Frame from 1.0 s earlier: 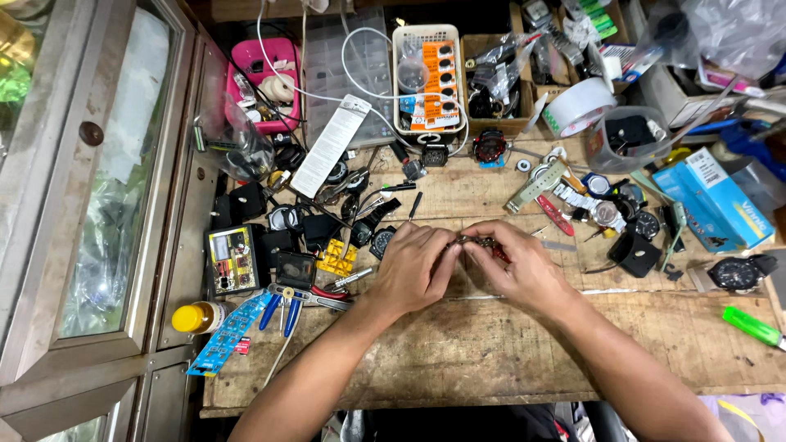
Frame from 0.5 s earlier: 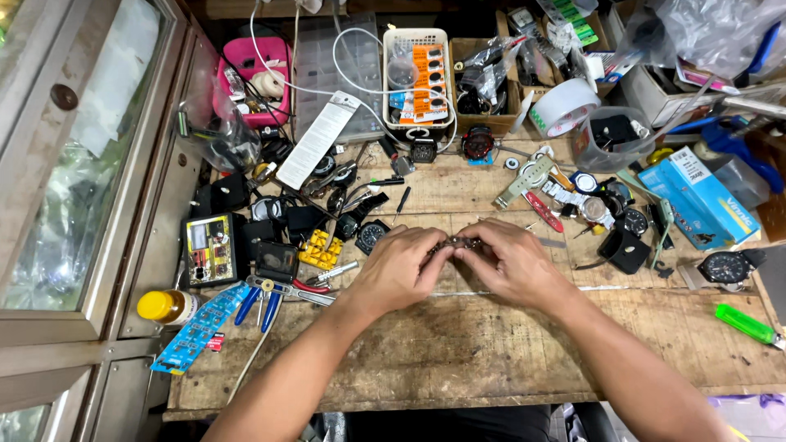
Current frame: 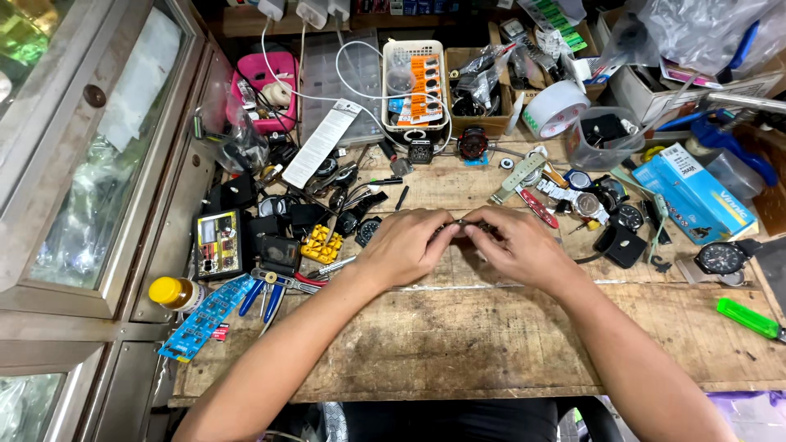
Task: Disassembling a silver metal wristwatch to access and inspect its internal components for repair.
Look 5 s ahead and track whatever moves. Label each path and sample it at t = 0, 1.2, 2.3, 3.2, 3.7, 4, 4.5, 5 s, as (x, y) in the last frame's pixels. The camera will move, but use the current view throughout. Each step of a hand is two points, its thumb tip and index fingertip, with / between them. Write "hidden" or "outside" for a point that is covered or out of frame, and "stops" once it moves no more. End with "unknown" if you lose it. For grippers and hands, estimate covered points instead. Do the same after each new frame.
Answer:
silver metal wristwatch: (462, 223) (445, 226) (458, 214) (449, 221) (440, 217) (440, 219) (439, 220) (455, 230)
left hand: (449, 229)/(452, 232) (442, 241)/(441, 243) (451, 229)/(456, 213) (451, 232)/(464, 223) (444, 226)/(449, 198) (448, 233)/(444, 191) (449, 233)/(435, 182) (453, 254)/(451, 193)
right hand: (469, 231)/(463, 225) (452, 240)/(445, 214) (474, 211)/(469, 203) (466, 216)/(455, 203) (479, 228)/(479, 220) (478, 237)/(479, 230) (488, 235)/(484, 224) (450, 243)/(459, 235)

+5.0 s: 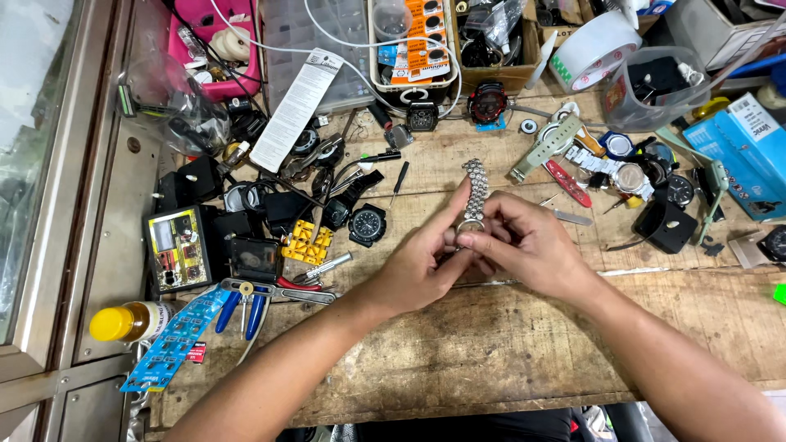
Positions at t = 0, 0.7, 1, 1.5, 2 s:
left hand: (470, 259)/(466, 181) (480, 251)/(479, 181) (478, 239)/(483, 202) (465, 221)/(489, 215) (477, 250)/(481, 202)
right hand: (466, 245)/(477, 233) (494, 208)/(488, 241) (491, 211)/(485, 240) (484, 209)/(473, 236) (493, 211)/(481, 238)

